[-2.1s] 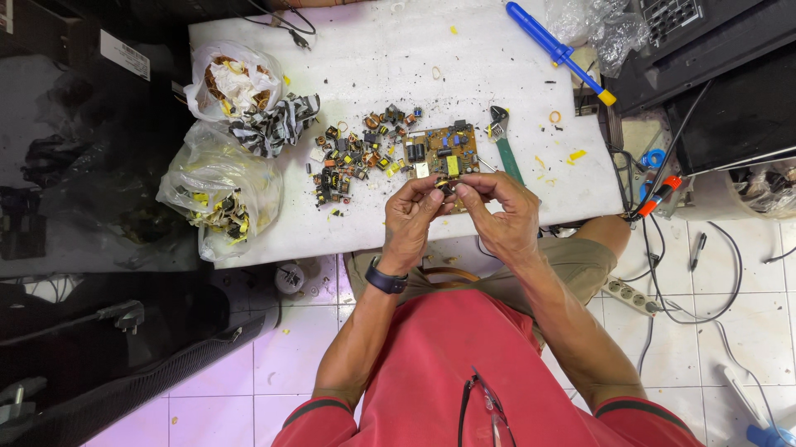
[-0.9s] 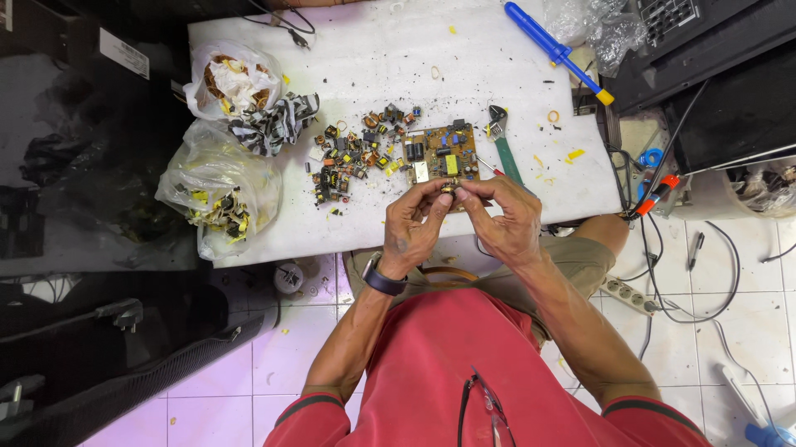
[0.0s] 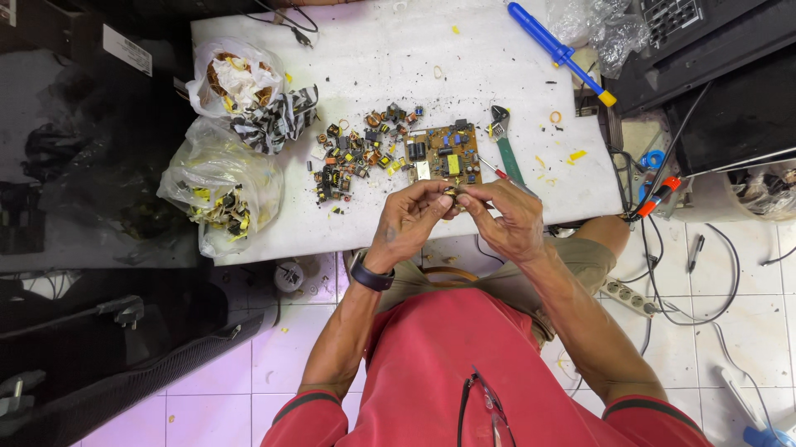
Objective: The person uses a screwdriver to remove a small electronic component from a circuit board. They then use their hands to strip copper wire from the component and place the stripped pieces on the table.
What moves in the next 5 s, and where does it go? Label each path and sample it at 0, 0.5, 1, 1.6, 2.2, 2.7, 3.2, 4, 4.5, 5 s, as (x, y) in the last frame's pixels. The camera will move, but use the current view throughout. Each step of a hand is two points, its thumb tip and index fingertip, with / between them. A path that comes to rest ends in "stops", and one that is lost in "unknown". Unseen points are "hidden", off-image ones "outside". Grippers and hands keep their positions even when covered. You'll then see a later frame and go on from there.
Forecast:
small black and yellow coil component: (453, 192) (456, 190) (455, 191) (447, 190) (452, 201) (449, 193) (450, 186) (463, 178) (463, 170) (477, 157)
left hand: (449, 198)/(456, 188) (453, 198)/(457, 184) (457, 201)/(459, 189) (442, 196)/(444, 183) (457, 211)/(461, 206) (444, 201)/(442, 184) (442, 188)/(440, 179) (438, 179)/(448, 186) (460, 190)/(453, 165) (426, 173)/(433, 169)
right hand: (463, 193)/(463, 189) (466, 193)/(466, 189) (465, 191)/(465, 186) (458, 200)/(447, 189) (454, 203)/(464, 192) (483, 199)/(471, 191) (452, 195)/(456, 187) (474, 181)/(466, 178) (473, 174)/(467, 174) (469, 156)/(477, 145)

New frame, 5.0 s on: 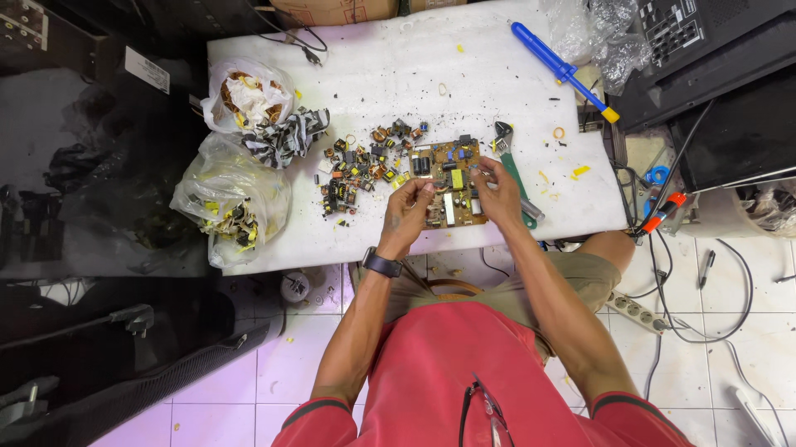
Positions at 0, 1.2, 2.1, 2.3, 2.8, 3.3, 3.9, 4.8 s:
small black and yellow coil component: (480, 173) (461, 196) (448, 206) (441, 212) (453, 211) (453, 210) (471, 206) (459, 214)
left hand: (429, 188)/(437, 184) (417, 186)/(426, 190) (393, 174)/(402, 176) (387, 175)/(396, 177) (421, 184)/(432, 177) (449, 218)/(443, 221) (442, 222)/(437, 220) (413, 199)/(396, 225)
right hand: (473, 172)/(481, 160) (454, 203)/(465, 192) (447, 211)/(441, 194) (441, 216)/(438, 203) (445, 212)/(440, 199) (458, 210)/(455, 200) (466, 208)/(463, 195) (455, 221)/(460, 220)

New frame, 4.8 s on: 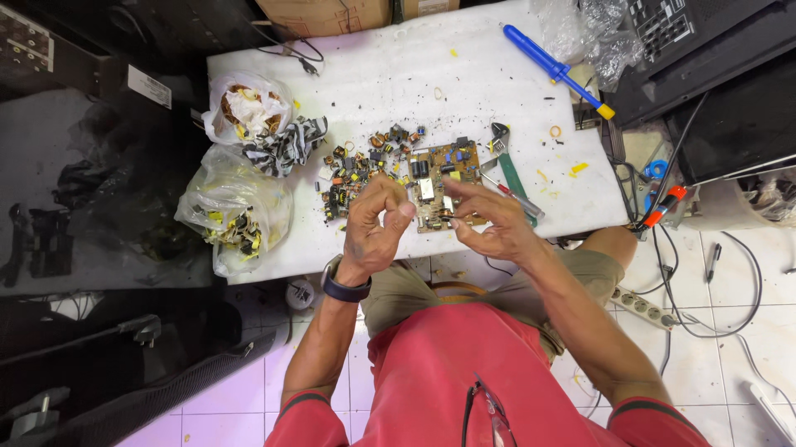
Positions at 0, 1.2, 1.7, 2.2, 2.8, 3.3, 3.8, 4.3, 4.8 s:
small black and yellow coil component: (455, 215) (427, 217) (433, 221) (442, 218) (448, 223) (452, 211) (479, 208) (504, 175) hidden
thin copper wire strand: hidden hidden hidden (422, 214) (423, 210) (413, 204) (418, 206) (421, 208) (391, 192)
left hand: (408, 201)/(392, 227) (415, 214)/(425, 204) (415, 217)/(417, 218) (420, 216)/(420, 214) (418, 205)/(418, 205) (402, 202)/(402, 201) (408, 205)/(406, 205) (415, 206)/(412, 208) (409, 174)/(425, 182)
right hand: (451, 221)/(456, 221) (435, 223)/(427, 210) (436, 231)/(434, 211) (445, 219)/(439, 204) (452, 226)/(441, 207) (447, 216)/(439, 194) (471, 216)/(479, 209) (508, 178)/(503, 159) (448, 198)/(445, 153)

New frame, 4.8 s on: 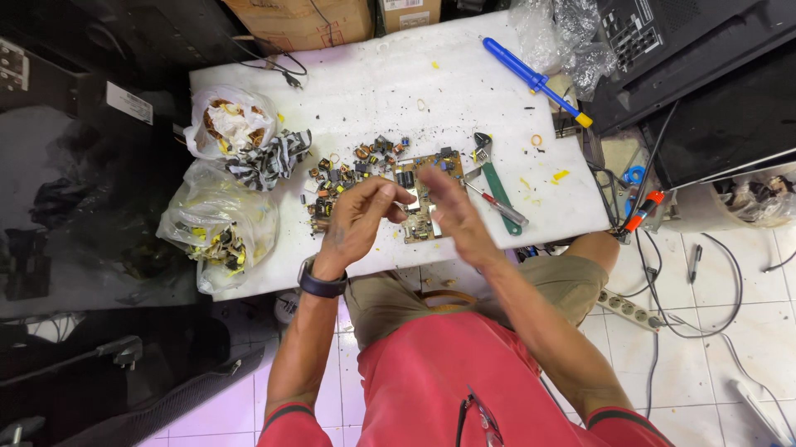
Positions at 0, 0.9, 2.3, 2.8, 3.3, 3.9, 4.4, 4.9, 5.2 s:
small black and yellow coil component: hidden hidden hidden hidden (417, 244) hidden hidden hidden (432, 218)
thin copper wire strand: (374, 205) (320, 179) hidden (418, 231) (355, 233) hidden hidden (361, 187) (365, 188)
left hand: (390, 187)/(407, 195) (297, 167)/(308, 157) (400, 227)/(383, 170) (380, 229)/(433, 206) (298, 244)/(351, 218) (404, 225)/(429, 214) (407, 206)/(388, 172) (303, 209)/(358, 168) (425, 224)/(408, 225)
right hand: (430, 210)/(427, 165) (463, 218)/(453, 224) (424, 250)/(407, 240) (439, 248)/(434, 246) (402, 248)/(400, 224) (405, 247)/(392, 218) (440, 241)/(440, 249) (441, 229)/(436, 224) (434, 221)/(433, 212)

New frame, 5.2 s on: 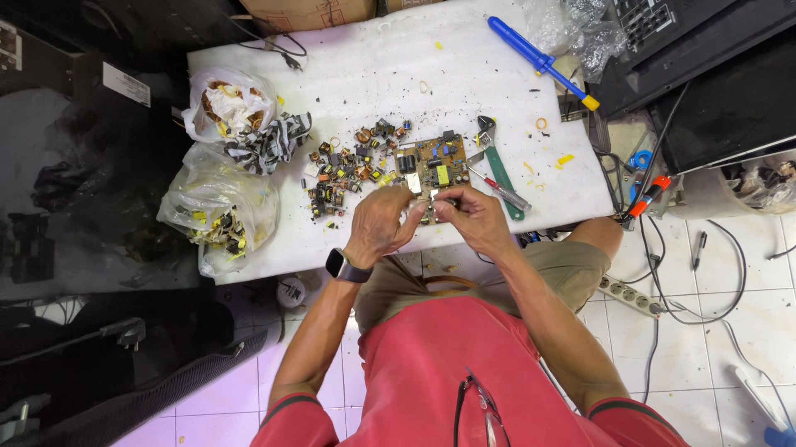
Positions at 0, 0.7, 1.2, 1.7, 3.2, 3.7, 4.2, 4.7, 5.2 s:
small black and yellow coil component: (435, 202) (429, 209) (423, 213) (419, 214) (431, 207) (431, 207) (451, 196) (434, 215) (432, 205)
thin copper wire strand: (367, 171) (377, 174) (384, 177) hidden (398, 206) (396, 203) (388, 201) (380, 200) (379, 179)
left hand: (427, 209)/(410, 209) (403, 195)/(403, 213) (364, 200)/(387, 153) (407, 205)/(386, 154) (399, 205)/(390, 213) (384, 205)/(396, 199) (382, 213)/(387, 220) (351, 191)/(367, 190) (335, 200)/(379, 163)
right hand: (437, 206)/(436, 196) (410, 215)/(396, 190) (421, 220)/(413, 192) (426, 211)/(410, 200) (423, 213)/(427, 189) (425, 212)/(420, 196) (452, 197)/(449, 184) (419, 218)/(424, 203) (422, 214)/(422, 181)

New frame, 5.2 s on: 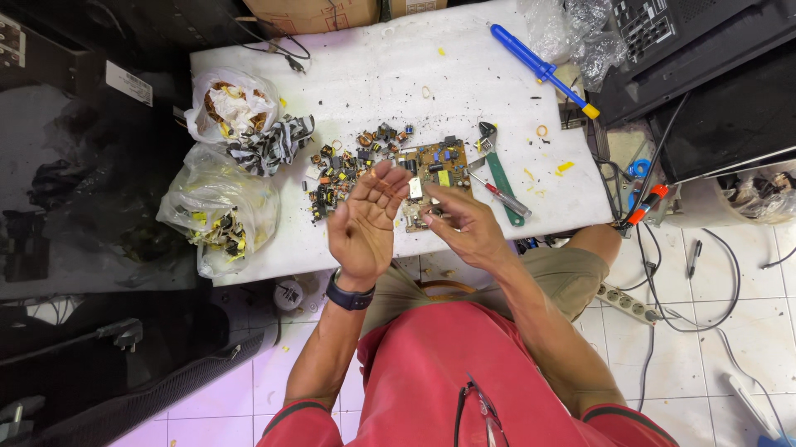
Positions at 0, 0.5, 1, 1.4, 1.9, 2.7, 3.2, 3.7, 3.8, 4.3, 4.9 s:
small black and yellow coil component: (435, 210) (429, 215) (444, 207) (435, 205) (443, 207) (451, 205) (429, 225) (447, 217) (441, 226) (437, 210) (429, 216)
thin copper wire strand: (384, 183) hidden hidden hidden hidden (420, 213) (413, 209) (406, 204) (406, 202) (386, 179) hidden
left hand: (340, 203)/(384, 167) (435, 219)/(429, 207) (428, 207)/(439, 195) (424, 209)/(431, 197) (432, 211)/(433, 212) (418, 215)/(418, 212) (409, 203)/(415, 229) (402, 203)/(378, 223) (408, 202)/(387, 222) (337, 202)/(386, 166) (425, 236)/(421, 230)
right hand: (426, 219)/(426, 186) (428, 217)/(426, 207) (439, 214)/(454, 201) (435, 216)/(441, 207) (454, 207)/(445, 195) (454, 210)/(447, 194) (426, 237)/(423, 206) (446, 226)/(441, 198) (434, 235)/(427, 206) (428, 216)/(438, 192) (433, 220)/(439, 210)

